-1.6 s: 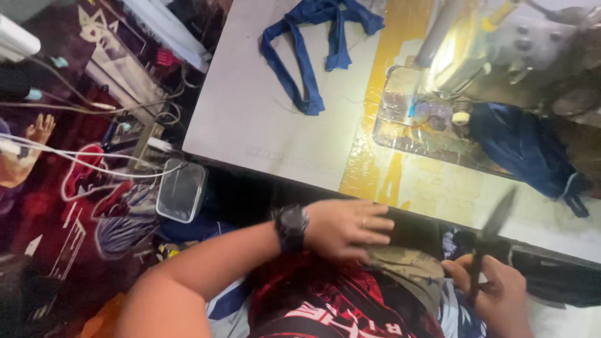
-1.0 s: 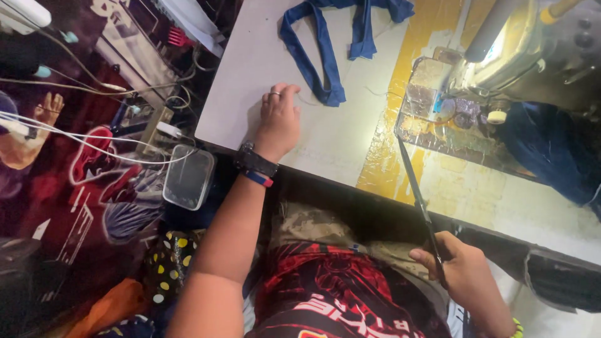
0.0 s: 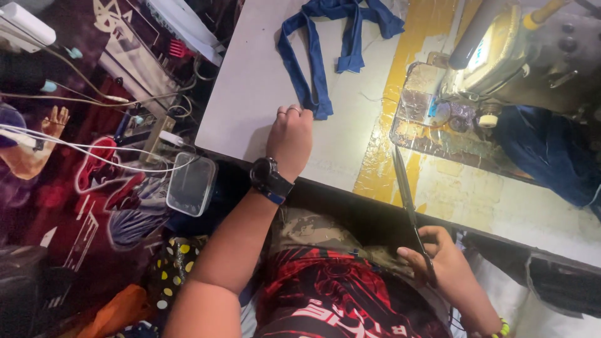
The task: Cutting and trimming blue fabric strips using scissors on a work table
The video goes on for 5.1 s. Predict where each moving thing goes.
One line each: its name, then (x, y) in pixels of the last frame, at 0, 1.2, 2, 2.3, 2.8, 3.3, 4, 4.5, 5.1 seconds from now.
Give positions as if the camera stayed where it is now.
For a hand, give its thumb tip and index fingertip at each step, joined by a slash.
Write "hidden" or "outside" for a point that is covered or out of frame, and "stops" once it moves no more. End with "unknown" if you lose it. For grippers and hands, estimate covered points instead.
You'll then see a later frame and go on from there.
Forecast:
large black scissors: (411, 214) (379, 215) (377, 202) (380, 205) (382, 206) (414, 203) (411, 212) (406, 212) (398, 214)
blue fabric strip: (305, 68) (333, 112) (336, 113) (337, 114) (338, 115) (337, 115) (333, 119) (312, 118) (312, 122)
left hand: (298, 123)/(306, 124) (342, 131)/(344, 134) (348, 137)/(348, 142) (350, 137)/(350, 141) (352, 138)/(353, 142) (392, 154)/(379, 124) (327, 129)/(322, 132) (299, 134)/(292, 129) (309, 125)/(308, 123)
right hand: (401, 249)/(416, 238) (378, 268)/(376, 254) (375, 253)/(376, 243) (377, 261)/(380, 249) (377, 254)/(380, 245) (393, 246)/(401, 238) (397, 256)/(401, 246) (392, 256)/(398, 249) (386, 255)/(391, 248)

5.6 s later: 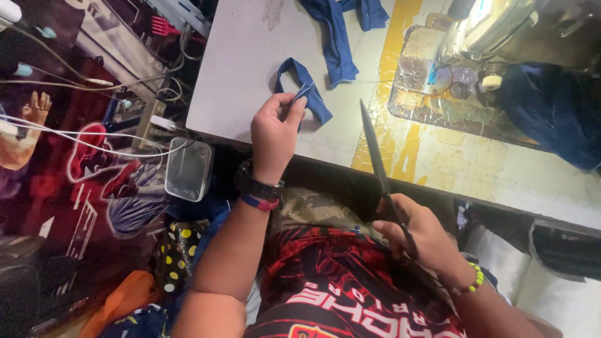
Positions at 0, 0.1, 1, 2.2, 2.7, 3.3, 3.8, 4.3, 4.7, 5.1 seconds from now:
large black scissors: (383, 183) (373, 181) (345, 178) (384, 183) (387, 182) (493, 158) (484, 146) (472, 150) (456, 148) (400, 167)
blue fabric strip: (302, 90) (303, 89) (300, 92) (316, 115) (323, 117) (379, 205) (378, 195) (376, 194) (368, 185) (345, 134)
left hand: (303, 97)/(300, 99) (303, 100)/(298, 101) (310, 119)/(309, 118) (302, 111)/(302, 109) (317, 124)/(315, 120) (368, 206)/(360, 206) (390, 197)/(391, 196) (352, 203)/(347, 194) (381, 192)/(376, 183) (357, 126)/(345, 147)
right hand: (374, 227)/(375, 217) (365, 226)/(366, 216) (342, 223)/(344, 217) (376, 209)/(391, 190) (373, 206)/(387, 189) (412, 214)/(440, 191) (400, 204)/(424, 184) (401, 208)/(433, 192) (392, 200)/(420, 184) (380, 213)/(388, 190)

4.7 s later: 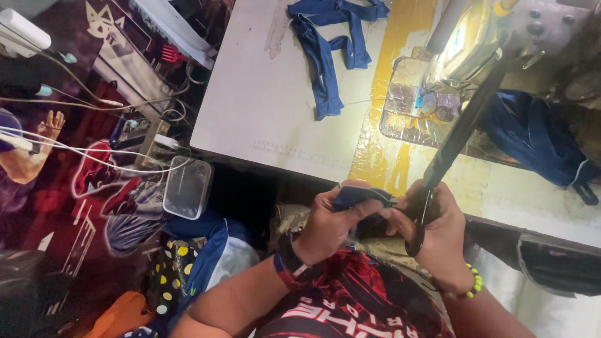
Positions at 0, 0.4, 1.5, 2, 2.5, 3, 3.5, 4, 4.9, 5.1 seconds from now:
large black scissors: (441, 164) (392, 184) (375, 196) (374, 196) (376, 202) (375, 197) (378, 192) (389, 208) (373, 200) (373, 200)
blue fabric strip: (362, 199) (341, 151) (355, 147) (355, 147) (358, 146) (360, 146) (357, 145) (331, 136) (345, 144) (345, 146)
left hand: (375, 205)/(370, 196) (351, 144)/(341, 163) (362, 137)/(358, 143) (362, 136)/(358, 143) (363, 138)/(361, 146) (365, 139)/(360, 160) (366, 135)/(359, 160) (339, 135)/(340, 126) (359, 143)/(355, 138) (356, 146)/(353, 140)
right hand: (386, 213)/(410, 197) (375, 227)/(381, 205) (362, 233)/(367, 212) (359, 236)/(365, 213) (359, 234)/(364, 211) (360, 228)/(366, 211) (363, 227)/(369, 214) (376, 248)/(380, 231) (366, 250)/(366, 225) (364, 248)/(366, 226)

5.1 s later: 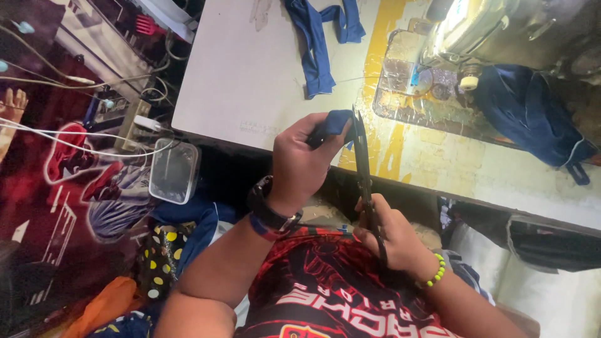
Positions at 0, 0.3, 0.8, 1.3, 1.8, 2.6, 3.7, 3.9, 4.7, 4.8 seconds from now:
large black scissors: (364, 183) (365, 184) (365, 183) (365, 185) (462, 206) (503, 218) (344, 141) (342, 145) (360, 166) (357, 170)
blue fabric strip: (335, 126) (335, 128) (336, 129) (336, 125) (356, 140) hidden hidden hidden hidden hidden
left hand: (347, 126)/(344, 119) (351, 127)/(344, 113) (350, 130)/(345, 113) (349, 125)/(345, 116) (367, 131)/(366, 122) (374, 199)/(395, 177) (320, 106)/(304, 93) (314, 106)/(308, 109) (305, 108)/(310, 107) (313, 112)/(314, 108)
right hand: (355, 232)/(358, 209) (356, 233)/(358, 211) (357, 231)/(359, 211) (358, 230)/(361, 213) (413, 242)/(425, 219) (459, 247)/(474, 226) (336, 173)/(341, 169) (337, 175)/(341, 174) (354, 206)/(358, 198) (354, 210)/(358, 202)

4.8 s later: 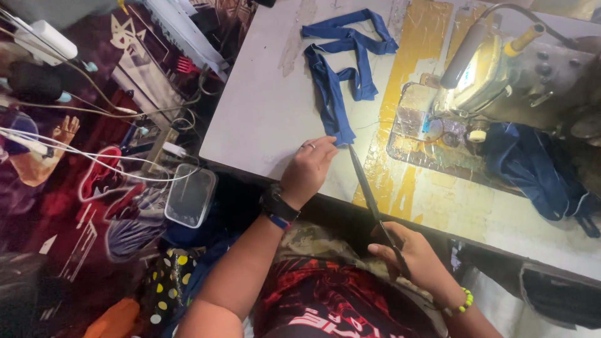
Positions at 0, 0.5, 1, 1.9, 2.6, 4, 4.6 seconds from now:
large black scissors: (373, 208) (357, 209) (363, 211) (406, 215) (348, 216) (416, 203) (410, 229)
blue fabric strip: (332, 101) (332, 111) (330, 114) (323, 115) (304, 133) (318, 187) (346, 171)
blue fabric strip: (359, 75) (359, 75) (359, 75) (349, 86) (330, 110) (317, 114) (320, 115)
blue fabric strip: (356, 31) (356, 31) (356, 31) (357, 42) (360, 86) (354, 91) (354, 91)
left hand: (334, 152)/(335, 149) (327, 151)/(329, 153) (332, 156)/(334, 158) (314, 131)/(315, 134) (308, 162)/(305, 162) (320, 174)/(313, 141) (343, 188)/(340, 138)
right hand: (369, 248)/(373, 240) (366, 263)/(363, 258) (364, 261)/(363, 251) (394, 259)/(396, 251) (350, 257)/(351, 251) (386, 248)/(392, 231) (397, 276)/(401, 266)

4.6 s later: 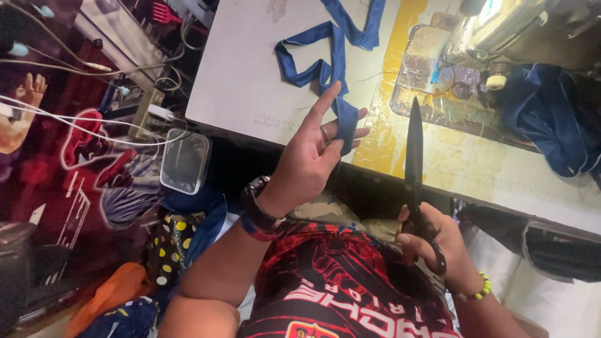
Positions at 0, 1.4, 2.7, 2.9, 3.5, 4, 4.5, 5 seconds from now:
large black scissors: (414, 188) (462, 146) (434, 153) (396, 168) (377, 178) (376, 180) (375, 178) (380, 186)
blue fabric strip: (346, 127) (376, 191) (345, 134) (339, 122) (358, 123) stops
left hand: (342, 144)/(337, 85) (359, 187)/(342, 185) (350, 115)/(344, 130) (340, 105)/(338, 119) (362, 112)/(358, 126) (363, 114)/(361, 127) (360, 115)/(359, 125) (373, 110)/(364, 106)
right hand: (398, 236)/(402, 226) (401, 203)/(424, 179) (397, 194)/(418, 161) (379, 206)/(386, 191) (364, 220)/(366, 198) (363, 213)/(367, 196) (363, 210)/(368, 198) (366, 231)/(372, 208)

